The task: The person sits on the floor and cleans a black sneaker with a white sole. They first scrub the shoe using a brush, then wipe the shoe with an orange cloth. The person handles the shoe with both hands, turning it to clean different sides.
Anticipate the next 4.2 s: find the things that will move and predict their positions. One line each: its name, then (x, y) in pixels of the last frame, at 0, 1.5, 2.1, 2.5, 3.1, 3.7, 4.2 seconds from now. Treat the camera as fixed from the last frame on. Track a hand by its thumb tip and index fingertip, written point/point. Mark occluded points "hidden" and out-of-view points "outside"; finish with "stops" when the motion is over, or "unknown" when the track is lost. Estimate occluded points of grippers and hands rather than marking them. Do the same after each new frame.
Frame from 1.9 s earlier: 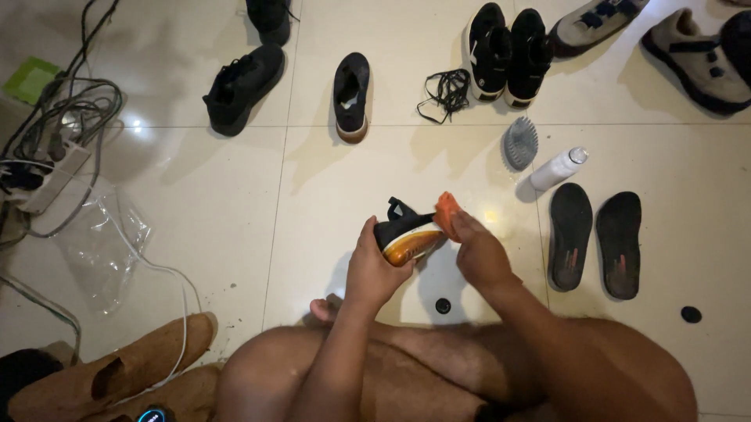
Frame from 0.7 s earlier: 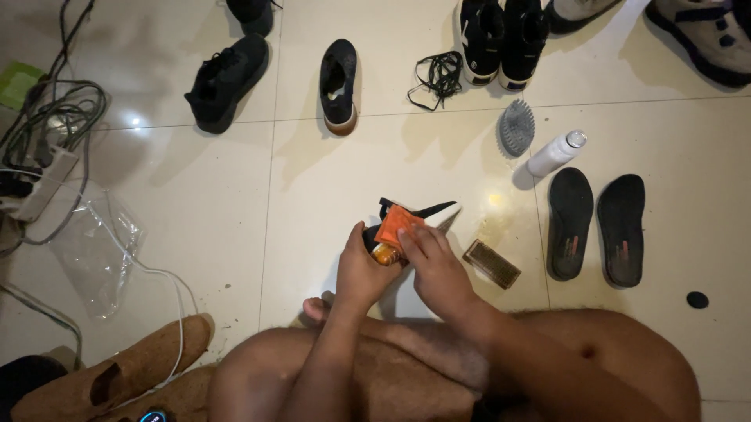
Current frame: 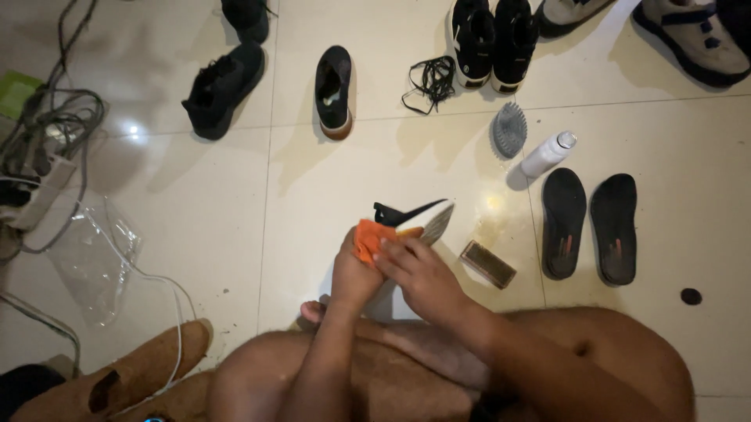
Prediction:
black sneaker with white and amber sole: (411, 224) (400, 241) (398, 244) (399, 244) (393, 244) stops
orange cloth: (373, 240) (503, 223) (449, 214) (451, 216) (435, 211) (430, 213) (450, 245)
left hand: (396, 258)/(373, 235) (371, 285)/(362, 245) (367, 288)/(362, 257) (366, 287)/(362, 259) (366, 286)/(361, 260) (370, 287)/(360, 257) (398, 294)/(353, 236)
right hand: (396, 270)/(372, 256) (503, 219)/(509, 205) (453, 237)/(440, 232) (456, 234)/(442, 227) (457, 250)/(435, 226) (440, 236)/(431, 225) (450, 236)/(443, 225)

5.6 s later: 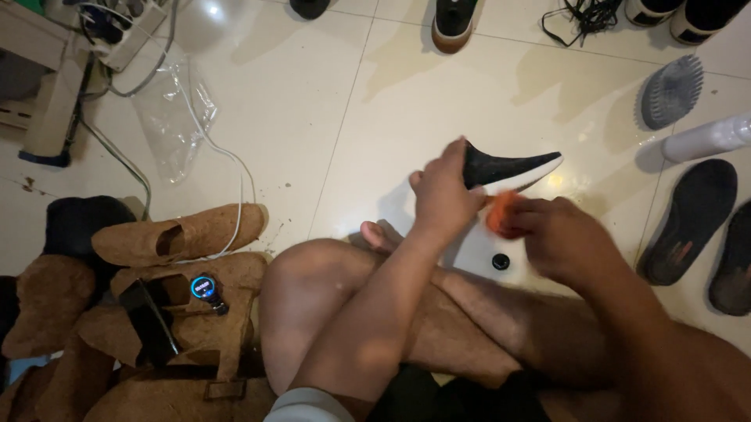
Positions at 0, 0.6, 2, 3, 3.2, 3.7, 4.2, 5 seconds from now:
black sneaker with white and amber sole: (499, 172) (490, 177) (497, 176) (511, 178) (514, 170) (509, 178) (511, 172) (504, 167)
orange cloth: (503, 216) (530, 237) (573, 170) (562, 174) (519, 197) (535, 191) (562, 179) (516, 185)
left hand: (476, 197)/(462, 141) (508, 221)/(505, 217) (466, 215)/(457, 168) (508, 215)/(490, 158) (517, 206)/(490, 155) (507, 211)/(485, 153) (511, 204)/(480, 148) (511, 213)/(487, 152)
right hand: (539, 242)/(510, 233) (540, 226)/(532, 216) (566, 185)/(585, 159) (559, 190)/(552, 170) (511, 217)/(503, 200) (527, 199)/(507, 200) (561, 195)/(567, 180) (527, 193)/(511, 189)

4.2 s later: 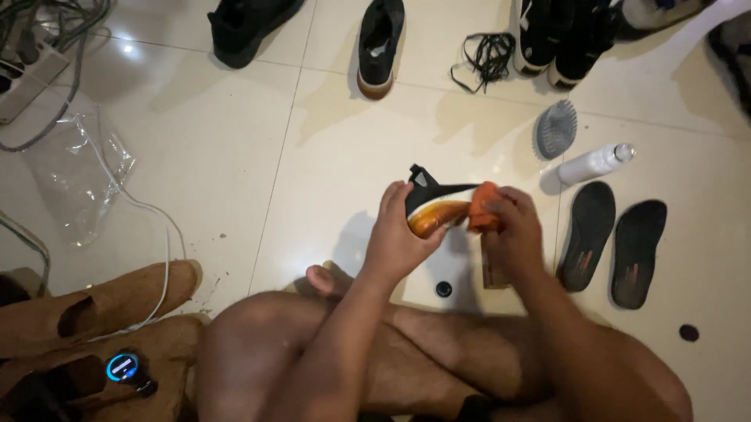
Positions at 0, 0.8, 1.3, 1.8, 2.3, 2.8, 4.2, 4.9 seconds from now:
black sneaker with white and amber sole: (439, 205) (432, 201) (450, 203) (449, 203) (453, 214) (457, 218) (441, 214) (443, 209)
orange cloth: (483, 207) (445, 217) (436, 233) (445, 229) (468, 237) (511, 213) (509, 199) (452, 240)
left hand: (442, 234)/(409, 184) (444, 242)/(416, 187) (436, 261)/(430, 190) (441, 253)/(429, 196) (441, 258)/(432, 201) (443, 257)/(431, 200) (422, 260)/(394, 203) (438, 277)/(418, 183)
right hand: (484, 222)/(487, 208) (455, 223)/(440, 221) (443, 254)/(434, 243) (446, 252)/(445, 232) (472, 250)/(461, 242) (511, 230)/(509, 234) (497, 216)/(496, 198) (468, 253)/(448, 222)

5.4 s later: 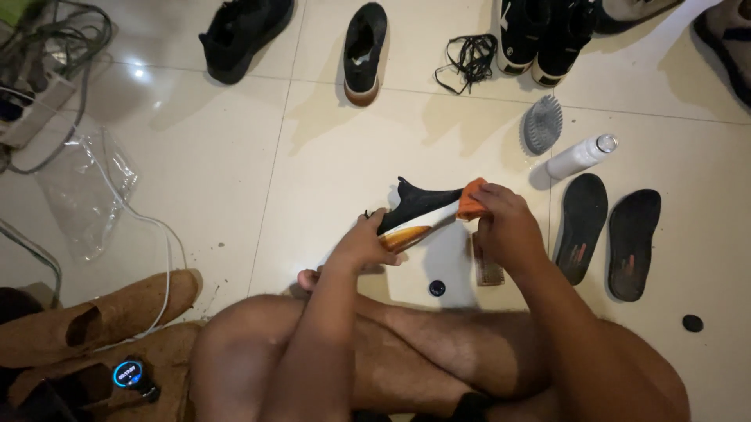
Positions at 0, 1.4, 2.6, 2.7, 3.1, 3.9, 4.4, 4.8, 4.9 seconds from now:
black sneaker with white and amber sole: (417, 216) (432, 209) (430, 206) (427, 219) (432, 205) (430, 217) (427, 212) (421, 211) (418, 207)
orange cloth: (472, 200) (422, 250) (429, 238) (449, 212) (428, 241) (445, 211) (450, 218) (470, 201) (449, 203)
left hand: (405, 270)/(384, 211) (435, 252)/(424, 188) (442, 267)/(417, 189) (442, 255)/(416, 188) (447, 273)/(412, 185) (445, 259)/(419, 191) (437, 250)/(415, 193) (419, 247)/(396, 198) (417, 243)/(392, 198)
right hand: (488, 214)/(473, 198) (426, 265)/(410, 245) (442, 253)/(421, 235) (464, 234)/(444, 235) (435, 252)/(417, 238) (456, 233)/(442, 221) (456, 239)/(434, 218) (464, 216)/(461, 204) (449, 225)/(446, 206)

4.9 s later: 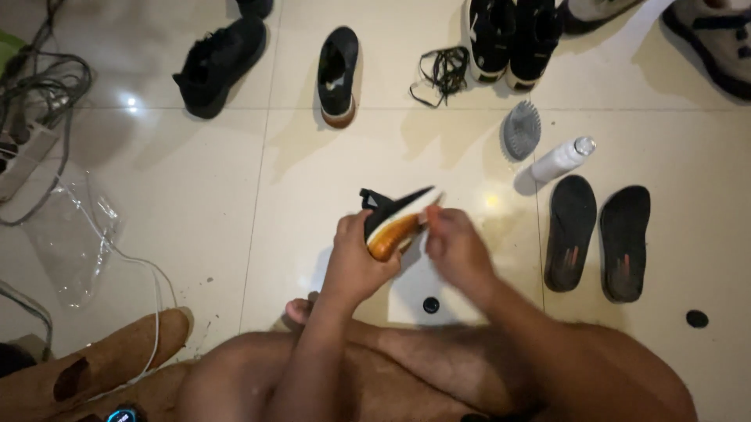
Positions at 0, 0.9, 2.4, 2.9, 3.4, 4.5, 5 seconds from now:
black sneaker with white and amber sole: (397, 223) (389, 227) (381, 233) (387, 235) (388, 228) (427, 213) (418, 235)
orange cloth: (429, 216) (432, 199) (423, 221) (459, 208) (380, 247) (407, 245) (474, 201)
left hand: (398, 259)/(371, 215) (380, 268)/(366, 221) (375, 267)/(357, 233) (349, 270)/(351, 239) (356, 266)/(355, 240) (401, 260)/(395, 219) (416, 285)/(384, 243)
right hand: (430, 237)/(427, 219) (439, 212)/(422, 203) (423, 232)/(411, 216) (458, 207)/(452, 201) (379, 270)/(367, 261) (412, 263)/(399, 253) (478, 211)/(467, 192)

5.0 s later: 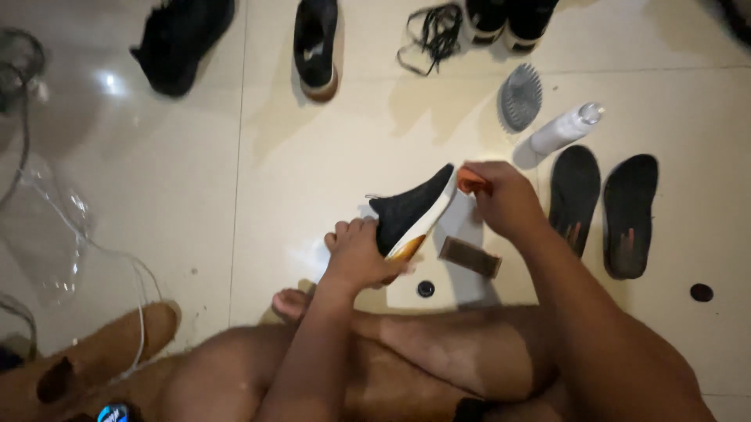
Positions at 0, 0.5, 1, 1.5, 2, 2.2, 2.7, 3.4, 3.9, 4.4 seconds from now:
black sneaker with white and amber sole: (412, 217) (419, 228) (420, 222) (402, 224) (397, 235) (407, 218) (404, 219) (398, 239) (394, 230) (394, 226)
orange cloth: (472, 181) (476, 187) (513, 183) (425, 222) (439, 214) (374, 300) (379, 296) (441, 213) (409, 254) (368, 309)
left hand: (410, 270)/(377, 226) (415, 256)/(406, 247) (403, 260)/(392, 255) (387, 213)/(371, 245) (390, 208)/(376, 247) (388, 213)/(372, 250) (389, 210)/(372, 244) (383, 209)/(368, 234) (376, 206)/(371, 226) (379, 206)/(367, 238)
right hand: (476, 191)/(464, 170) (476, 189)/(459, 166) (529, 190)/(505, 159) (436, 232)/(425, 213) (434, 252)/(436, 222) (376, 332)/(360, 303) (371, 323)/(358, 297) (443, 233)/(435, 210) (411, 267)/(411, 253) (356, 340)/(356, 316)

